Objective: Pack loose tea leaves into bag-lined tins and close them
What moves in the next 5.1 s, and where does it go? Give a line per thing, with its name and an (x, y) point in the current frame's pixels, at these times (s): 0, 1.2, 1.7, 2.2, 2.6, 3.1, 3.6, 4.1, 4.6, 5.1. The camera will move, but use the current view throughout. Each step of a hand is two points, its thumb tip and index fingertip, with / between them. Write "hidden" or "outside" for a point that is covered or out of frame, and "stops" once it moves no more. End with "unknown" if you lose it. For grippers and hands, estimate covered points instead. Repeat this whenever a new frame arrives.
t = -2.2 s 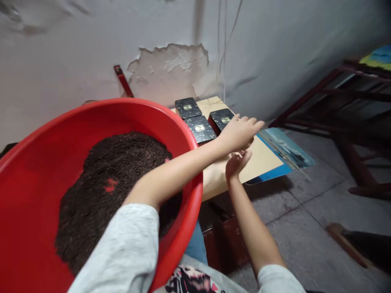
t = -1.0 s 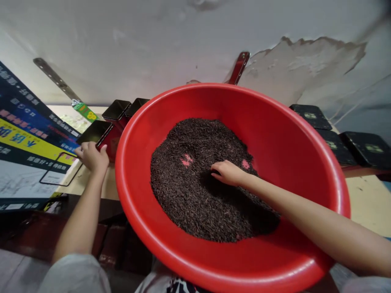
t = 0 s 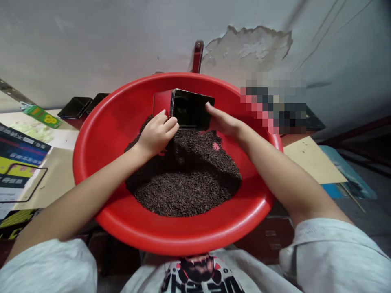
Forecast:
red rectangular tea tin: (178, 109) (169, 131) (179, 128) (188, 125) (180, 143) (176, 143) (191, 131) (193, 133) (181, 138) (185, 144)
glossy black tin lid: (192, 110) (170, 141) (186, 136) (146, 112) (138, 140) (143, 142) stops
translucent plastic liner bag: hidden hidden hidden (185, 129) (180, 147) (179, 151) (186, 135) (185, 132) (176, 137) (182, 134)
left hand: (170, 124)/(174, 131) (174, 149)/(175, 142) (181, 140)/(185, 138) (140, 120)/(142, 111) (152, 144)/(150, 141) (170, 150)/(171, 146) (176, 144)/(180, 148) (178, 137)/(178, 130) (165, 128)/(165, 126) (167, 130)/(168, 130)

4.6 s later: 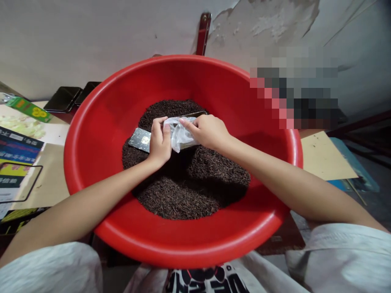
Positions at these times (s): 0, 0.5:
right hand: (179, 120)/(194, 135) (197, 123)/(195, 121)

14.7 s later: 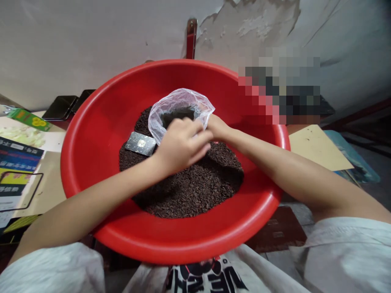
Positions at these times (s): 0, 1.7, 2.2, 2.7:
translucent plastic liner bag: (181, 114) (187, 121) (181, 119) (181, 118)
left hand: (209, 147)/(208, 142) (199, 118)/(192, 104) (210, 193)/(209, 177) (208, 195)/(197, 176)

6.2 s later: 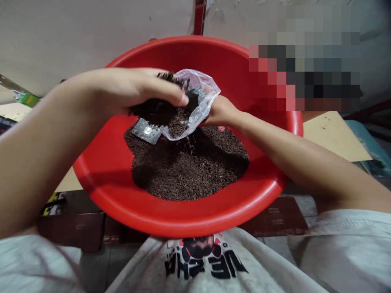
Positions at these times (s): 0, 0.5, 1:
left hand: (188, 102)/(185, 108) (196, 97)/(193, 88) (178, 135)/(186, 120)

